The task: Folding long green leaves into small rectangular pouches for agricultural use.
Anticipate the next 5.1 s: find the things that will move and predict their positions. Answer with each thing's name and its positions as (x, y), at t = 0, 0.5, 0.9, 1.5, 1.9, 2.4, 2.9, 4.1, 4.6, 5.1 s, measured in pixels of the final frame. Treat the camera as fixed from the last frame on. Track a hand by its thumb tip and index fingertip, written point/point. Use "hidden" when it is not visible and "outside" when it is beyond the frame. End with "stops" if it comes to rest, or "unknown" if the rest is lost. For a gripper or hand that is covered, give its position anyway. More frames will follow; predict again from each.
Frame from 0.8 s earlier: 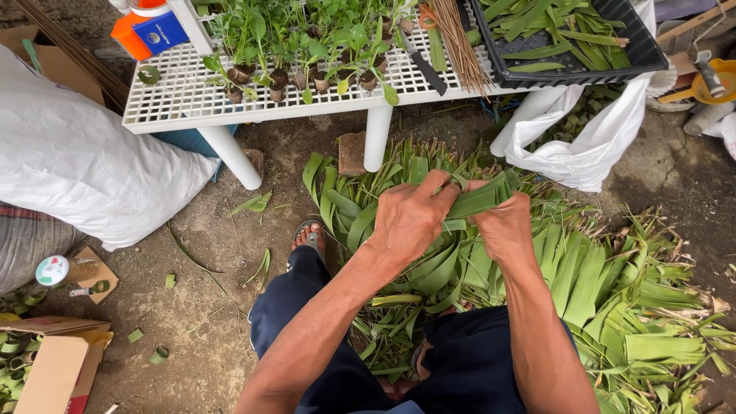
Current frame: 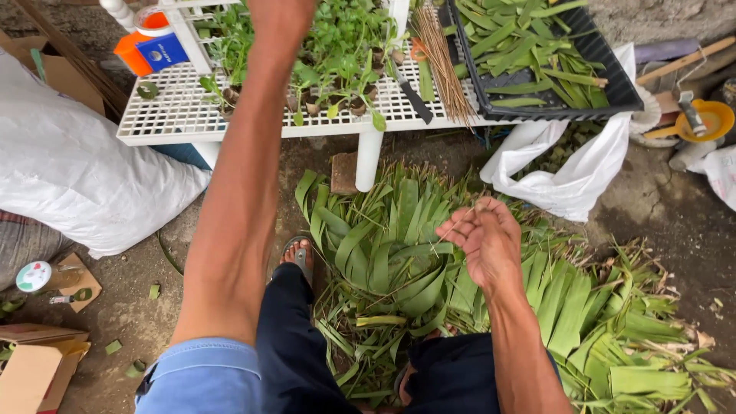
bunch of green leaf strips: (418, 206) (396, 195) (405, 199) (416, 210) (394, 194) (413, 204) (403, 196) (404, 193) (411, 200) (413, 197)
single green leaf strip: hidden hidden (428, 204) (443, 228) (440, 221) (432, 227) (436, 226) (431, 211) (433, 213) (439, 216)
thin brown stick: (455, 225) (452, 238) (449, 240) (461, 230) (469, 223) hidden hidden hidden hidden hidden
left hand: (338, 14)/(335, 25) (410, 212)/(417, 201) (426, 228)/(422, 221) (433, 245)/(428, 239) (422, 218)/(423, 201) (422, 224)/(428, 224) (437, 228)/(428, 213) (426, 216)/(424, 206) (419, 223)/(422, 219) (428, 224)/(433, 215)
right hand: (481, 207)/(478, 202) (477, 207)/(478, 198) (472, 207)/(472, 194) (474, 206)/(471, 198) (446, 218)/(454, 210) (435, 224)/(445, 216) (445, 223)/(445, 216) (439, 227)/(443, 213) (439, 229)/(443, 214) (445, 226)/(446, 219)

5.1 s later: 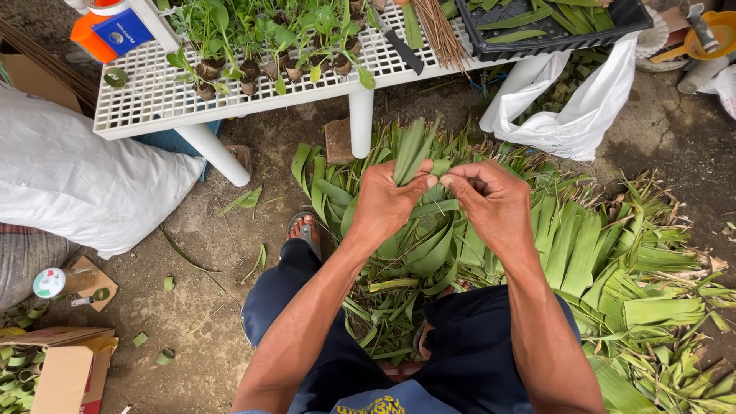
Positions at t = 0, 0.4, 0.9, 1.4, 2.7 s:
bunch of green leaf strips: (412, 153) (411, 154) (415, 153) (454, 169) hidden
left hand: (430, 180)/(434, 169) (430, 189)/(433, 183) (425, 192)/(431, 184) (429, 185)/(438, 175) unknown
right hand: (448, 178)/(448, 172) (451, 181)/(447, 179) (444, 182)/(445, 181) (449, 177)/(445, 177) (483, 168)/(471, 163)

